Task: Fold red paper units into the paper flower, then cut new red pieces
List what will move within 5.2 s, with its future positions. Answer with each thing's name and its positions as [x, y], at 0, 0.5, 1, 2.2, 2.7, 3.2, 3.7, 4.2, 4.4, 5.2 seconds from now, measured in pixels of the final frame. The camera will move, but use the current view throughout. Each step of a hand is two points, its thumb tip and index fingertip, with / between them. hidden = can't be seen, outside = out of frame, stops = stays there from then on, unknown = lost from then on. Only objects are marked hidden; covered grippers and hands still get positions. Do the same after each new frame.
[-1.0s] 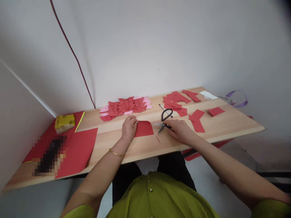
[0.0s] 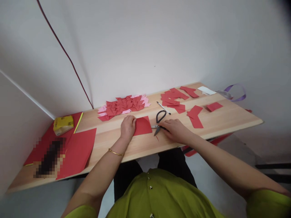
black-handled scissors: [159, 124] [158, 128] [156, 128] [152, 130] [151, 131] [150, 133] [146, 133] [146, 133] [146, 134] [140, 135]
folded red paper sheet: [141, 126] [141, 127] [141, 128] [139, 129] stops
left hand: [135, 119]/[136, 120] [144, 125]/[146, 122] [143, 128]/[147, 122] [143, 128]/[145, 123] [143, 128]/[145, 122] [143, 128]/[145, 122] [142, 128]/[145, 122] [138, 124]/[142, 118] [133, 131]/[137, 127] [131, 134]/[135, 130]
right hand: [164, 130]/[158, 126] [164, 135]/[157, 130] [162, 135]/[155, 131] [158, 138]/[152, 135] [156, 140]/[151, 135] [153, 141]/[148, 137] [150, 143]/[145, 138] [149, 143]/[144, 138] [149, 143]/[144, 138] [144, 145]/[139, 140]

